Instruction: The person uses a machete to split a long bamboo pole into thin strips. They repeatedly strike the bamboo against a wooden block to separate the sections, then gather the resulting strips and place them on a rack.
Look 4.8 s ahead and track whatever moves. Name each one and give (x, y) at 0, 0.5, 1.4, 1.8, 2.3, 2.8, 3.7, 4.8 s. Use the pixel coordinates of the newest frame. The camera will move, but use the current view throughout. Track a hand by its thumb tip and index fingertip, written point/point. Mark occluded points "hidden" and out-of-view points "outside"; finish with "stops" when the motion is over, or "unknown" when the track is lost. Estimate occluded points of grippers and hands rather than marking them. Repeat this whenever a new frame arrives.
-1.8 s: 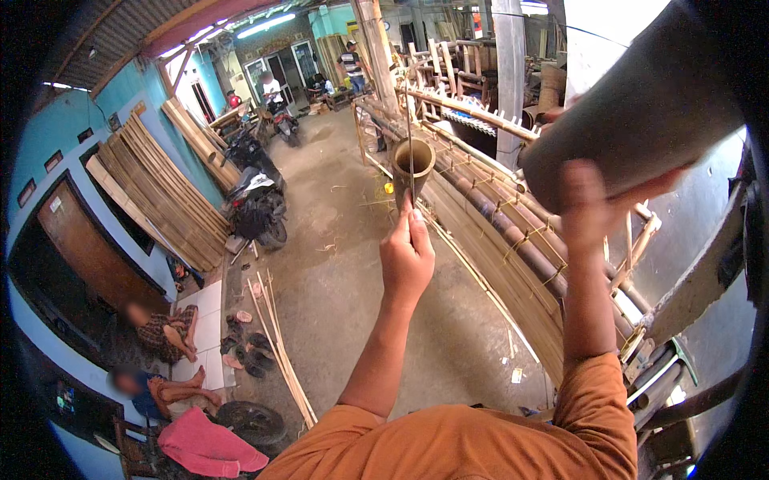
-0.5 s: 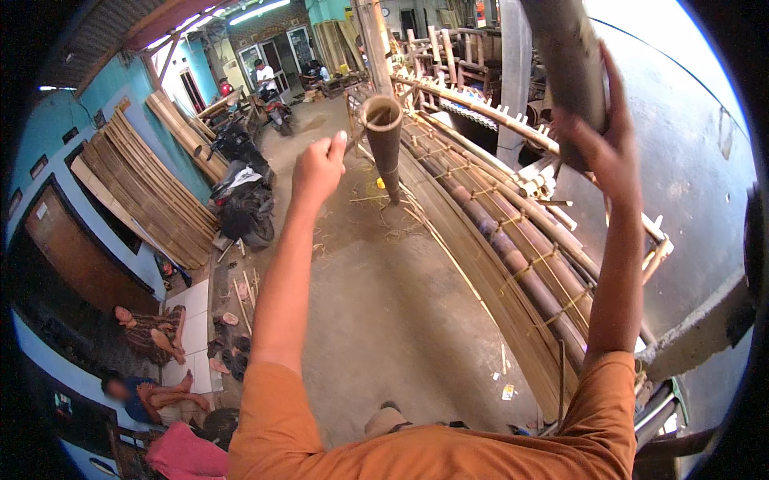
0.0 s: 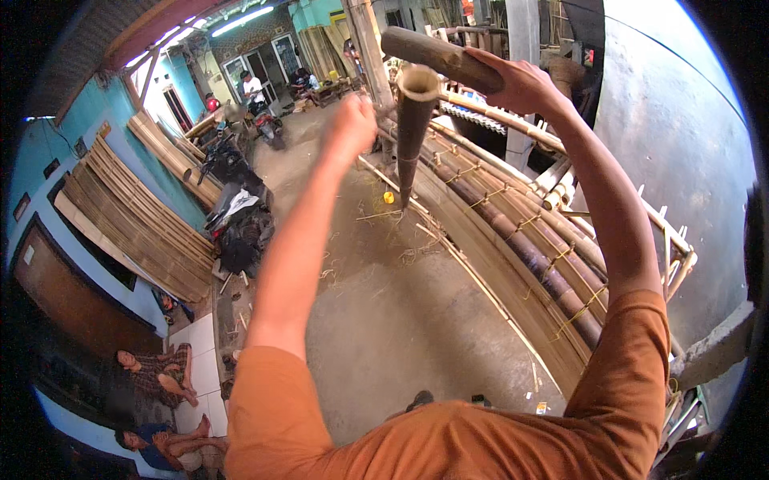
machete with black handle: (384, 106) (341, 59) (356, 24) (353, 36) (360, 46) (362, 61) (362, 72) (355, 85)
short thick wooden club: (442, 59) hidden hidden hidden hidden (410, 19) (397, 53) (456, 28)
long dark bamboo pole: (410, 144) (374, 108) (381, 71) (375, 80) (380, 79) (379, 81) (379, 85) (374, 96)
left hand: (367, 99)/(356, 115) (327, 51)/(323, 64) (340, 16)/(338, 25) (334, 28)/(332, 37) (340, 48)/(340, 55) (350, 62)/(349, 68) (345, 67)/(342, 71) (336, 79)/(332, 81)
right hand: (487, 103)/(470, 54) (496, 10)/outside outside outside outside (426, 39)/(421, 14) (410, 54)/(412, 32) (416, 46)/(431, 25)

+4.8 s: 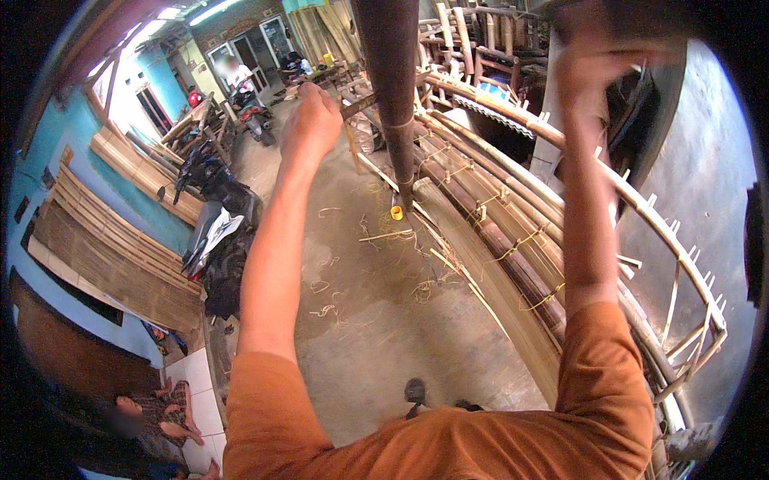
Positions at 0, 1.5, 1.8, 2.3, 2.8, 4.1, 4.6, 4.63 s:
machete with black handle: (362, 104) (400, 191) (423, 352) (458, 399) hidden (437, 452) stops
short thick wooden club: (607, 30) (504, 169) (503, 253) (532, 400) outside outside stops
long dark bamboo pole: (398, 126) (459, 183) (430, 274) (469, 389) (472, 434) (452, 424) stops
left hand: (323, 94)/(315, 97) (405, 214)/(387, 195) (442, 343)/(474, 312) (478, 477)/(519, 476) outside outside/(444, 475) outside outside
right hand: (507, 40)/(545, 3) (443, 242)/(495, 202) (474, 309)/(489, 304) (484, 457)/(494, 439) outside outside outside outside

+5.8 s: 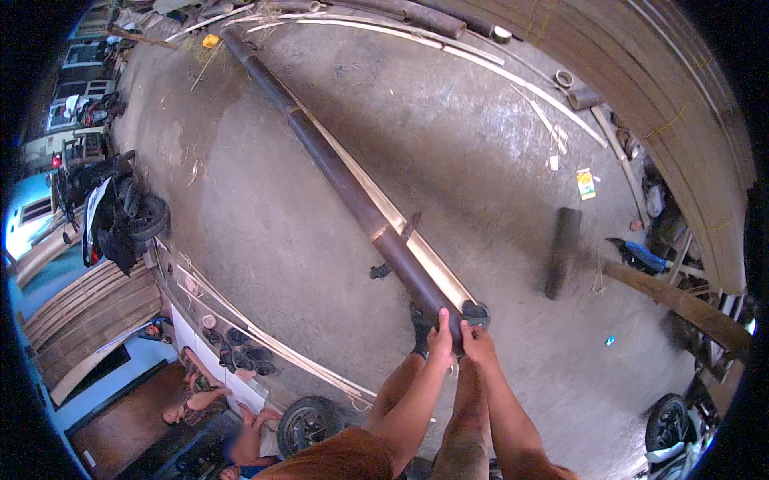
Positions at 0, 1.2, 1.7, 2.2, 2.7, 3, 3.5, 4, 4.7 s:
machete with black handle: (402, 240) (402, 240) (402, 240) (376, 268) (215, 332) (169, 290) (118, 125) (97, 115) hidden
long dark bamboo pole: (333, 168) (177, 310) (186, 289) (191, 275) (157, 224) (141, 195) (122, 150) (91, 125) (67, 86)
left hand: (440, 313)/(449, 321) (280, 464)/(323, 457) (276, 427)/(295, 431) (274, 382)/(290, 387) unknown
right hand: (462, 324)/(466, 331) outside (369, 264)/(376, 272) (359, 280)/(360, 286) (221, 354)/(222, 361) (172, 310)/(174, 312) (114, 146)/(115, 151) (92, 129)/(101, 111) unknown

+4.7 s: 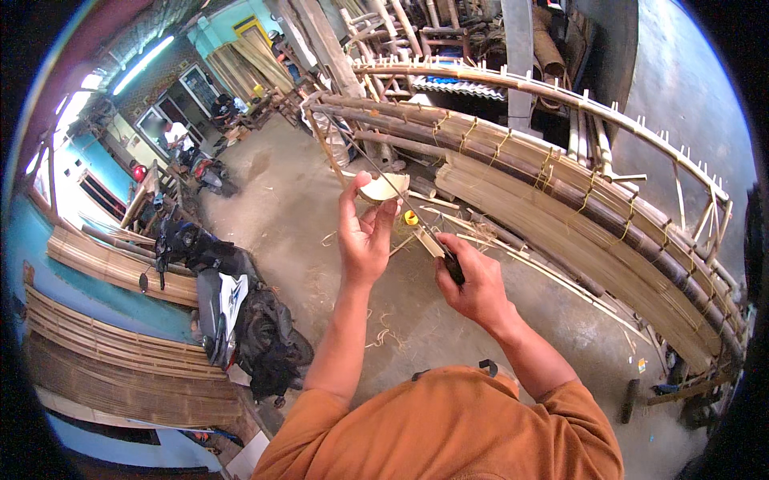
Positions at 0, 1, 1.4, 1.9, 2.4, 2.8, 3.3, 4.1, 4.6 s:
machete with black handle: (415, 216) (421, 165) (427, 161) (425, 174) (436, 113) (442, 140) (478, 111) (531, 152) (532, 136)
long dark bamboo pole: (384, 187) (414, 155) (416, 151) (390, 162) (429, 114) (446, 112) (456, 110) (524, 141) (532, 145)
left hand: (390, 205)/(367, 177) (421, 171)/(393, 144) (423, 167)/(394, 139) (422, 72)/(410, 53) (439, 80)/(425, 86) (469, 68)/(451, 75) (486, 56)/(472, 55) (511, 125)/(513, 122) (528, 126)/(532, 124)
right hand: (441, 263)/(441, 236) (470, 234)/(471, 202) (467, 231)/(469, 201) (447, 234)/(447, 218) (466, 150)/(466, 135) (459, 148)/(459, 143) (497, 141)/(503, 147) (530, 202)/(538, 181) (522, 191)/(537, 176)

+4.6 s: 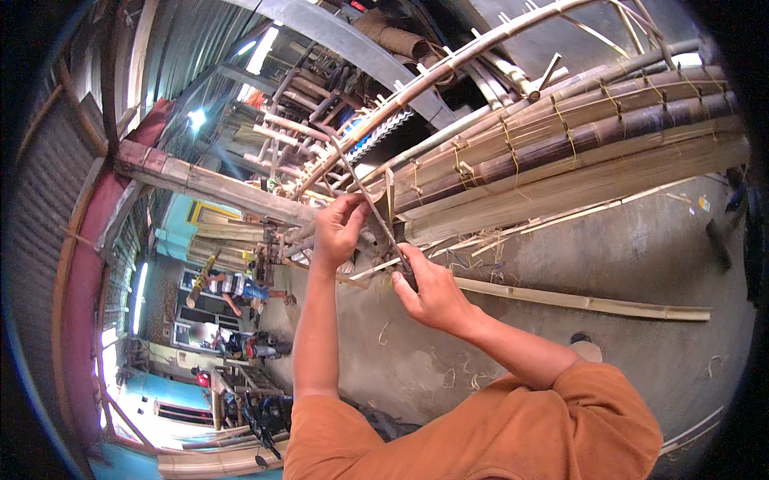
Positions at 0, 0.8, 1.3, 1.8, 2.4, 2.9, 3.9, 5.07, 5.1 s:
machete with black handle: (375, 212) (410, 223) (420, 240) (440, 245) (434, 230) (456, 224) (609, 252) (638, 224) (637, 229)
long dark bamboo pole: (380, 223) (386, 210) (394, 216) (414, 220) (431, 200) (465, 184) (498, 272) (466, 244) (466, 244)
left hand: (366, 206)/(370, 197) (388, 100)/(398, 96) (460, 157)/(468, 141) (455, 166)/(462, 134) (442, 193)/(437, 189) (470, 181)/(464, 177) (597, 295)/(598, 291) (629, 276)/(631, 273) (633, 289)/(635, 285)
right hand: (398, 277)/(404, 246) (421, 256)/(421, 235) (432, 278)/(430, 259) (446, 293)/(442, 277) (434, 256)/(434, 249) (469, 252)/(474, 246) (616, 257)/(618, 271) (644, 227)/(648, 231) (644, 234)/(647, 237)

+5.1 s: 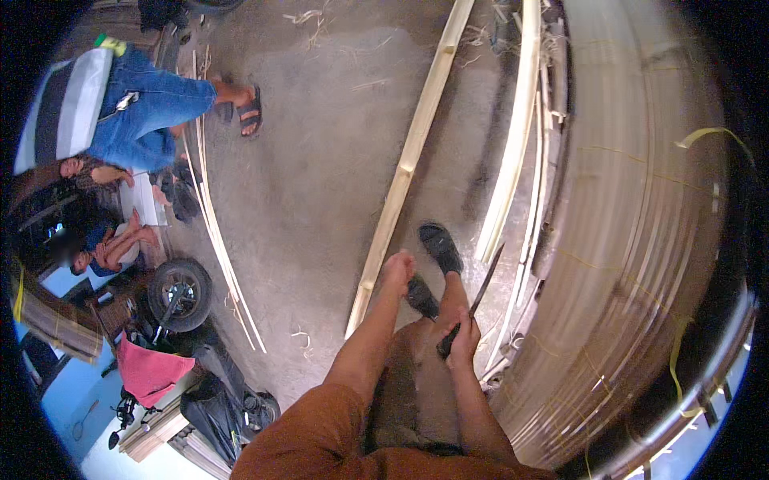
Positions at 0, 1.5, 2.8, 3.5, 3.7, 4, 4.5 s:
machete with black handle: (476, 301) (445, 260) hidden hidden hidden hidden outside
split bamboo half: (408, 162) (392, 182) hidden hidden hidden hidden hidden
left hand: (404, 251)/(410, 254) (390, 210)/(389, 206) unknown
right hand: (462, 313)/(457, 313) (431, 279)/(433, 269) unknown

